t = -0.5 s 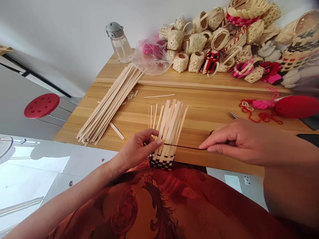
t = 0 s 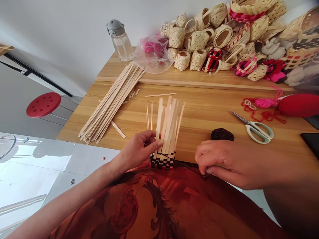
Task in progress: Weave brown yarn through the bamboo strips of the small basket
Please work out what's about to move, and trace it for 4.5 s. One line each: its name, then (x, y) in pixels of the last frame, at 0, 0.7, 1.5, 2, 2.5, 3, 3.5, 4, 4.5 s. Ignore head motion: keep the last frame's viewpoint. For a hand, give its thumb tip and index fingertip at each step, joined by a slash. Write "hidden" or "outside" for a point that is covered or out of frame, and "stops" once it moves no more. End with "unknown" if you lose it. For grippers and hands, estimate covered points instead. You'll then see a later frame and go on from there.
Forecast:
dark brown yarn strand: (192, 169) (186, 146) (178, 127) (177, 121) (177, 120) (191, 119) (186, 131) (180, 115) (193, 142)
left hand: (163, 142)/(157, 146) (169, 148)/(164, 149) (171, 151)/(166, 146) (170, 154)/(168, 150) (171, 156)/(170, 152) (170, 155)/(167, 151) (169, 157)/(166, 153) (171, 157)/(170, 153) (165, 150)/(163, 153)
right hand: (210, 171)/(211, 182) (201, 145)/(200, 148) (187, 107)/(189, 108) (179, 101)/(183, 102) (179, 101)/(183, 102) (196, 104)/(193, 105) (199, 117)/(197, 120) (178, 96)/(179, 100) (211, 136)/(209, 137)

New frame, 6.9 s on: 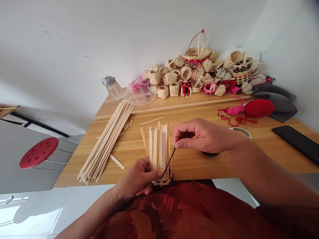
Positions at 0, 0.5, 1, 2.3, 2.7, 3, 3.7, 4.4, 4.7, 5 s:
small unfinished bamboo basket: (160, 163) (160, 166) (157, 162) (161, 164) (162, 165) (161, 165) (157, 163) (153, 166) (153, 165) (156, 164)
dark brown yarn strand: (170, 159) (164, 144) (172, 153) (169, 141) (171, 143) (175, 143) (185, 172) (168, 175) stops
left hand: (164, 173)/(159, 173) (165, 173)/(159, 174) (158, 171)/(155, 176) (160, 171)/(158, 173) (161, 172)/(158, 173) (160, 172)/(158, 174) (160, 172)/(155, 176) (150, 171)/(138, 151) (157, 192)/(151, 169) (151, 184)/(153, 170)
right hand: (174, 146)/(178, 147) (158, 129)/(165, 129) (183, 141)/(183, 143) (173, 122)/(173, 126) (174, 125)/(175, 127) (179, 124)/(183, 127) (200, 169)/(201, 172) (171, 176)/(171, 180) (170, 176)/(171, 179) (170, 180)/(171, 183)

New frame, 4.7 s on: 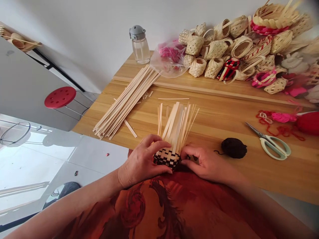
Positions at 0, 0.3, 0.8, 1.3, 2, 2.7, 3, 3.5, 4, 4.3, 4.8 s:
dark brown yarn strand: (182, 159) (182, 160) (181, 161) (182, 159) (180, 158) (175, 160) (177, 154) (175, 151) (176, 149) (176, 150) (180, 148)
left hand: (171, 172)/(170, 149) (165, 162)/(171, 150) (161, 159)/(169, 153) (162, 160)/(171, 144) (167, 156)/(171, 138) (171, 142)/(167, 141) (170, 143)/(166, 143) (171, 144)/(166, 144) (171, 145)/(166, 146) (167, 144)/(166, 138) (174, 146)/(169, 144)
right hand: (185, 161)/(186, 164) (184, 164)/(185, 167) (182, 163)/(182, 166) (183, 161)/(184, 163) (180, 158)/(182, 162) (175, 165)/(173, 166) (179, 146)/(175, 146) (177, 143)/(173, 141) (172, 139)/(173, 138) (170, 141)/(176, 144) (180, 137)/(177, 132)

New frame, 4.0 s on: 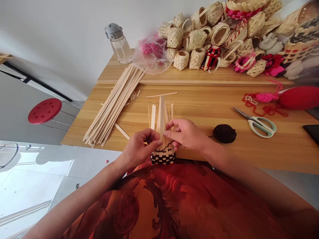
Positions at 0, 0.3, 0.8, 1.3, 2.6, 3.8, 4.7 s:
dark brown yarn strand: (168, 144) (168, 145) (174, 143) (171, 144) (182, 120) hidden (174, 145)
left hand: (162, 141)/(158, 143) (159, 141)/(157, 135) (166, 141)/(161, 141) (166, 140)/(161, 140) (172, 137)/(174, 137) (160, 139)/(163, 133) (157, 149)/(158, 143)
right hand: (163, 135)/(165, 134) (161, 137)/(167, 140) (170, 132)/(168, 127) (171, 136)/(170, 135) (187, 97)/(188, 100) unknown

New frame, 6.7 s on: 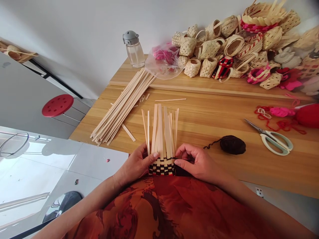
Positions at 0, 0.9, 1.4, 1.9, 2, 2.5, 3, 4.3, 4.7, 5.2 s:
small unfinished bamboo basket: (161, 151) (159, 155) (164, 160) (169, 162) (167, 161) (164, 152) (166, 147) (164, 148) stops
dark brown yarn strand: (176, 158) (213, 143) stops
left hand: (161, 153)/(160, 149) (155, 162)/(154, 143) (163, 181)/(158, 152) (162, 168)/(162, 148) (166, 168)/(163, 151) (166, 166)/(160, 150) (167, 162)/(166, 161) (161, 158)/(158, 157) stops
right hand: (174, 162)/(177, 159) (173, 162)/(175, 164) (171, 164)/(170, 152) (173, 167)/(178, 167) (173, 165)/(176, 164) (168, 160)/(173, 154) (168, 167)/(171, 164) (166, 163)/(172, 164) (169, 163)/(174, 166) (170, 162)/(174, 165)

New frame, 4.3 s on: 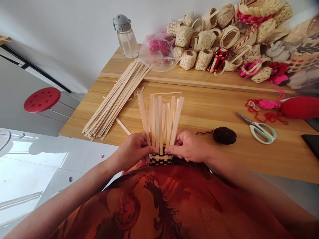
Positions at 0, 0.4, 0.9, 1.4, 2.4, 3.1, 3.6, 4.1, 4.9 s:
small unfinished bamboo basket: (160, 140) (161, 141) (161, 142) (164, 140) (169, 140) (169, 139) (166, 139) (167, 139) (170, 139)
left hand: (158, 150)/(155, 149) (158, 151)/(154, 150) (158, 149)/(154, 149) (161, 144)/(157, 143) (169, 149)/(163, 146) (171, 158)/(171, 154) (165, 152)/(164, 153) (167, 150)/(165, 150) (169, 147)/(165, 151)
right hand: (163, 155)/(168, 155) (166, 155)/(171, 157) (166, 153)/(171, 156) (168, 145)/(175, 150) (173, 138)/(174, 137) (174, 153)/(175, 150) (169, 154)/(169, 155) (170, 150)/(170, 152) (172, 149)/(169, 150)

